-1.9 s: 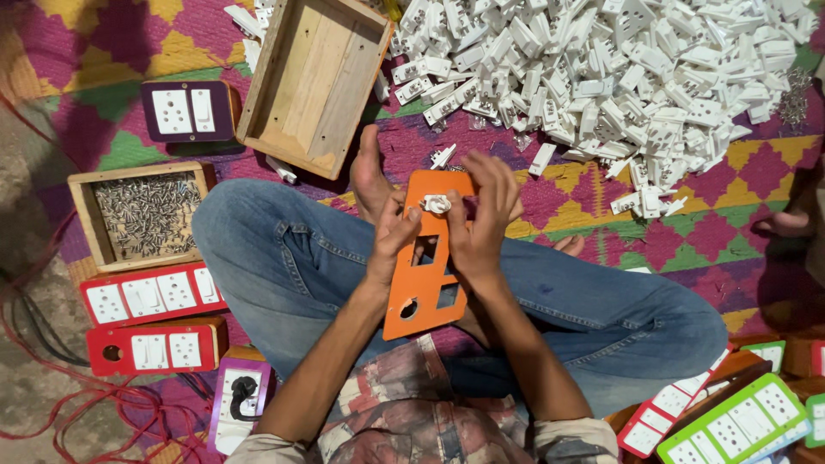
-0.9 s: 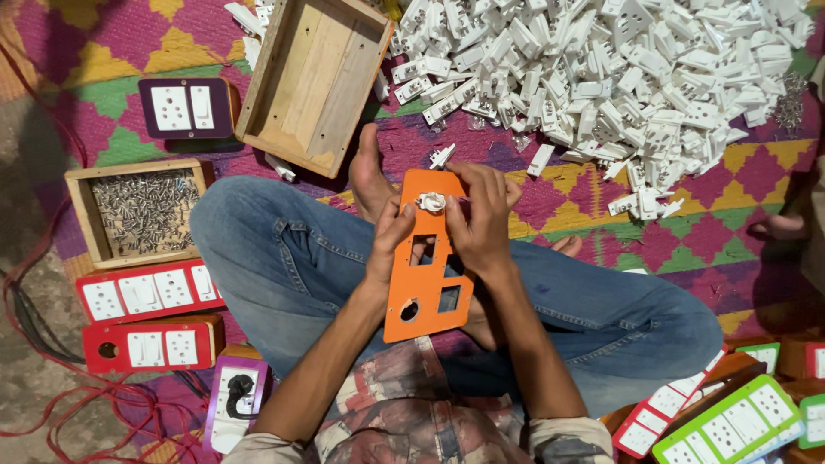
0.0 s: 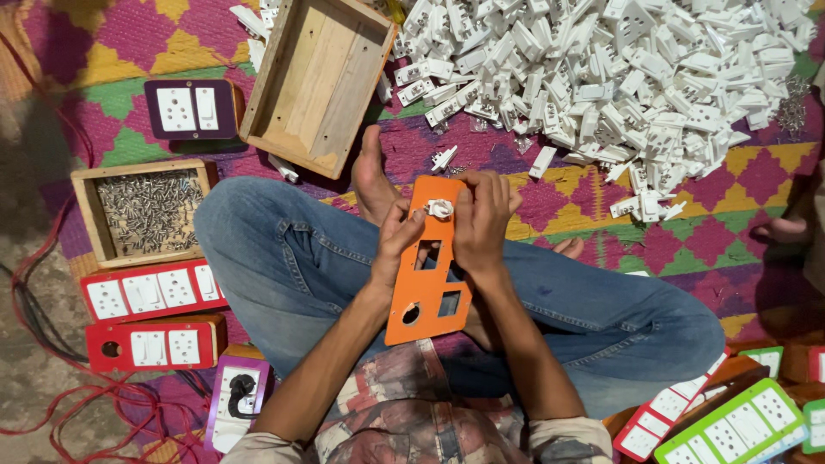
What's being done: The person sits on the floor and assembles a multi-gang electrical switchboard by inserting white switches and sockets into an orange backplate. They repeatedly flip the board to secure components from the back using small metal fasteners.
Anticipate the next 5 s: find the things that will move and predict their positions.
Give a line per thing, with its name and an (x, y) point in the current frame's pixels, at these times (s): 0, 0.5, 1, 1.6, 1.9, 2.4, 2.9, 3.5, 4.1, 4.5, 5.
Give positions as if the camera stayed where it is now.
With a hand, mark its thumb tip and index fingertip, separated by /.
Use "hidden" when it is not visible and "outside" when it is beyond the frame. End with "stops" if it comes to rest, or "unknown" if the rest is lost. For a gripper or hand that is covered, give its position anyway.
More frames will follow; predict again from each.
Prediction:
orange switchboard plate: (432, 259) (433, 258) (432, 257) (433, 257) (432, 256) (430, 253) (432, 251) (412, 236) (487, 233) (477, 230) (445, 197)
left hand: (418, 209)/(421, 207) (416, 207)/(422, 205) (415, 205)/(422, 205) (415, 205)/(422, 207) (412, 206)/(421, 204) (407, 203)/(421, 201) (390, 195)/(421, 187) (333, 189)/(371, 144) (423, 206)/(435, 205) (438, 212)/(435, 200) (407, 186)/(382, 138)
right hand: (457, 190)/(459, 176) (459, 193)/(458, 175) (454, 192)/(458, 176) (452, 192)/(457, 176) (456, 198)/(456, 174) (449, 198)/(454, 173) (433, 214)/(444, 200) (420, 330)/(424, 272) (568, 207)/(555, 194) (561, 181)/(558, 177) (539, 171)/(559, 155)

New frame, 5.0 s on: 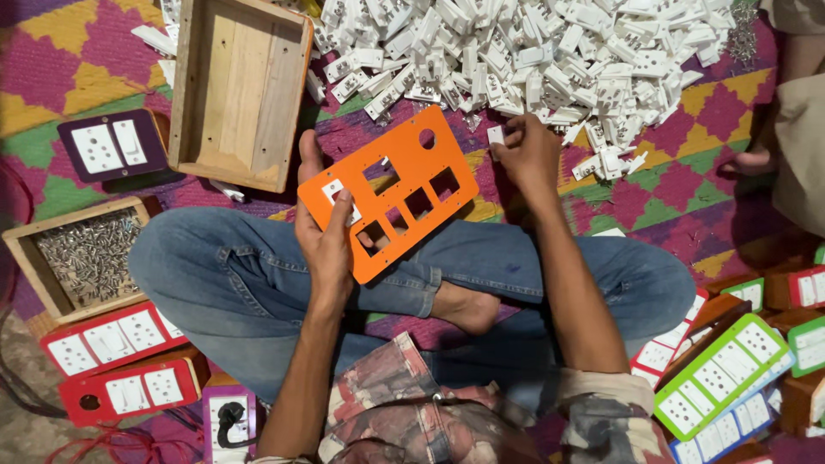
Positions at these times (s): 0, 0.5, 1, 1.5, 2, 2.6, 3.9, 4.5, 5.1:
orange switchboard plate: (389, 195) (392, 199) (416, 196) (433, 220) (433, 276) (438, 270) (440, 272) (437, 271) (429, 274)
narrow white switch: (496, 137) (475, 159) (411, 189) (405, 210) (426, 266) (429, 257) (431, 259) (428, 259) (470, 228)
left hand: (347, 191)/(312, 145) (349, 193)/(312, 146) (367, 201)/(361, 180) (380, 211)/(378, 191) (420, 268)/(402, 249) (425, 265)/(399, 243) (423, 261)/(403, 239) (415, 258)/(402, 240) (414, 257)/(403, 240)
right hand: (494, 146)/(511, 126) (477, 172)/(478, 147) (419, 202)/(420, 172) (431, 207)/(440, 202) (453, 166)/(454, 151) (433, 169)/(433, 157) (452, 263)/(451, 258) (433, 262)/(440, 259) (481, 230)/(492, 232)

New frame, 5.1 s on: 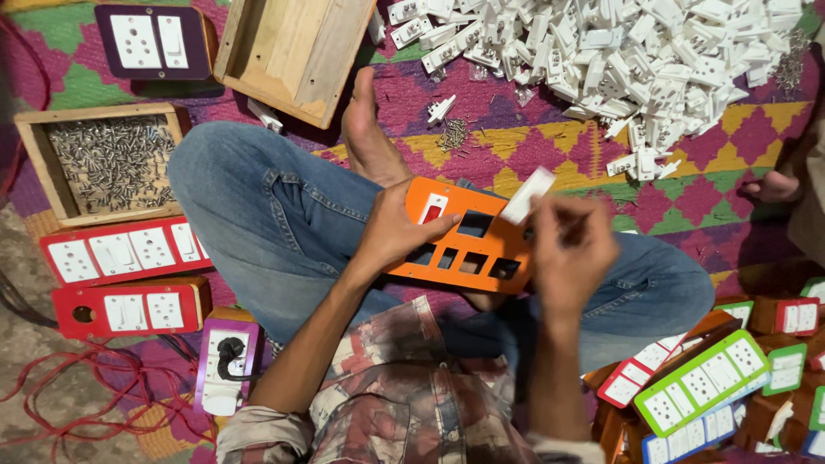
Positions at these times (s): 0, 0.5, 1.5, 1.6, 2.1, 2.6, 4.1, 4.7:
orange switchboard plate: (467, 237) (471, 234) (474, 236) (474, 232) (465, 166) (469, 164) (437, 128) (488, 182)
narrow white switch: (527, 195) (465, 87) stops
square white socket: hidden hidden hidden hidden (560, 137) (433, 220) (398, 191) (443, 222)
left hand: (455, 217)/(444, 199) (454, 213)/(444, 197) (449, 206)/(442, 205) (446, 200)/(439, 199) (398, 159)/(412, 154) (382, 158)/(403, 153) (396, 181)/(389, 140) (438, 215)/(435, 170)
right hand: (535, 199)/(546, 203) (507, 104)/(516, 105) outside outside (569, 156)/(587, 143) (452, 230)/(465, 225) (491, 132)/(497, 114) (545, 119)/(547, 118)

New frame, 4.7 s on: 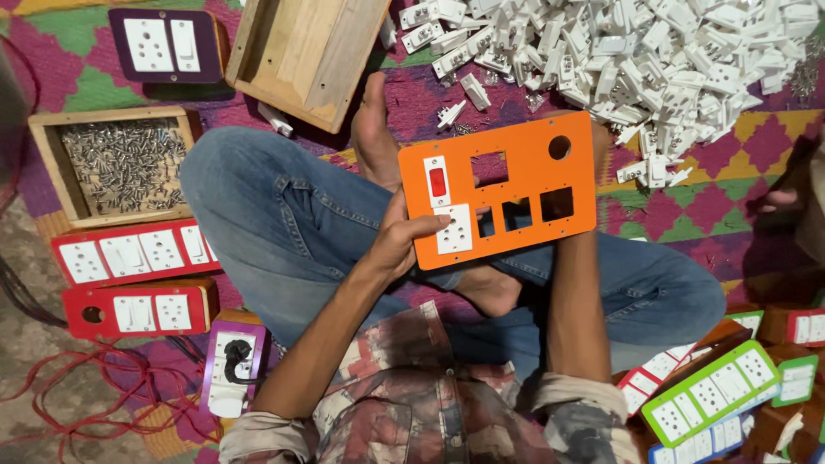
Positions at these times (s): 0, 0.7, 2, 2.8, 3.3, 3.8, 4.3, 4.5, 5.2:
orange switchboard plate: (499, 189) (503, 193) (496, 191) (493, 213) (521, 224) (492, 261) (486, 264) (485, 265) (469, 267)
square white socket: (452, 228) (457, 237) (458, 235) (477, 244) (560, 242) (548, 253) (542, 241) (540, 242) (521, 233)
left hand: (448, 222)/(444, 176) (451, 229)/(447, 188) (457, 230)/(448, 174) (448, 228)/(458, 170) (481, 212)/(477, 158) (480, 217)/(493, 217) (467, 206)/(481, 215) (467, 205)/(480, 215) (443, 239)/(466, 238)
right hand: (555, 125)/(557, 124) (467, 229)/(476, 223) (463, 237)/(461, 215) (474, 248)/(490, 220) (579, 253)/(557, 234) (580, 258)/(536, 231) (563, 252)/(531, 227) (568, 252)/(528, 228) (547, 239)/(508, 223)

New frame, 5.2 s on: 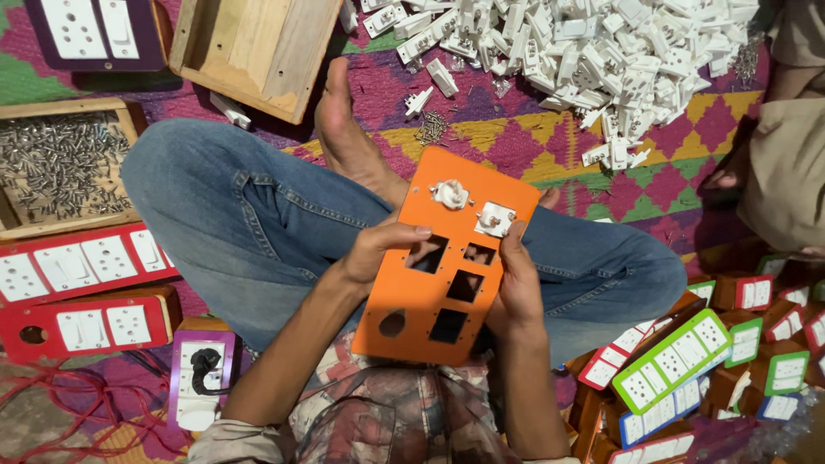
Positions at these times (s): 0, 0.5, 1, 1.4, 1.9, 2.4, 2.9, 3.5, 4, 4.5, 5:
orange switchboard plate: (445, 258) (430, 250) (412, 240) (439, 176) (400, 130) (322, 88) (351, 89) (379, 106) (394, 101) (398, 104) (409, 108)
square white socket: (495, 220) (485, 217) (485, 235) (481, 224) (421, 212) (373, 184) (389, 170) (406, 182) (413, 186) stops
left hand: (418, 231)/(441, 228) (405, 224)/(457, 230) (383, 197)/(438, 210) (379, 229)/(427, 193) (421, 223)/(421, 199) (384, 190)/(372, 160) (409, 177)/(399, 158) (424, 194)/(416, 173) (429, 191)/(416, 187) (430, 194)/(418, 183) (434, 194)/(420, 173)
right hand: (520, 225)/(482, 211) (514, 211)/(530, 183) (507, 186)/(488, 192) (517, 194)/(497, 175) (460, 204)/(446, 190) (493, 157)/(493, 144) (455, 107)/(460, 99) (490, 117)/(498, 119) (437, 189)/(438, 178) stops

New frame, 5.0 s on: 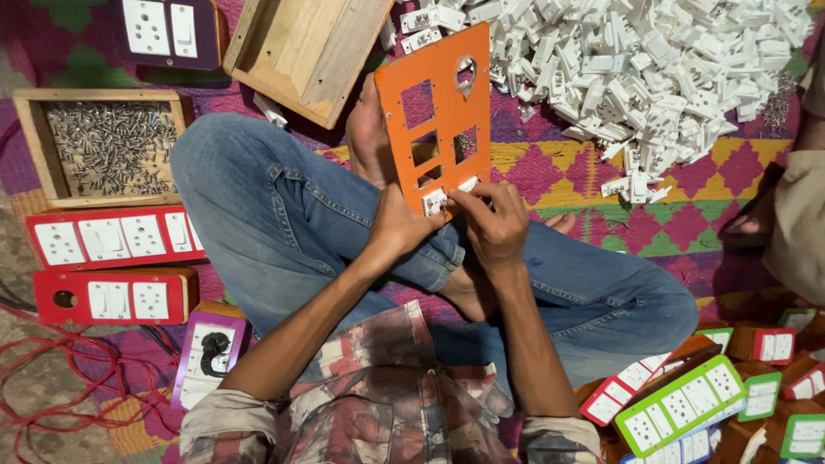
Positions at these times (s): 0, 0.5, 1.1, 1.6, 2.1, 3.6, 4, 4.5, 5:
right hand: (455, 202)/(457, 190) (450, 200)/(458, 190) (451, 199)/(456, 190) (448, 204)/(461, 197) (449, 215)/(457, 197) (442, 231)/(461, 198) stops

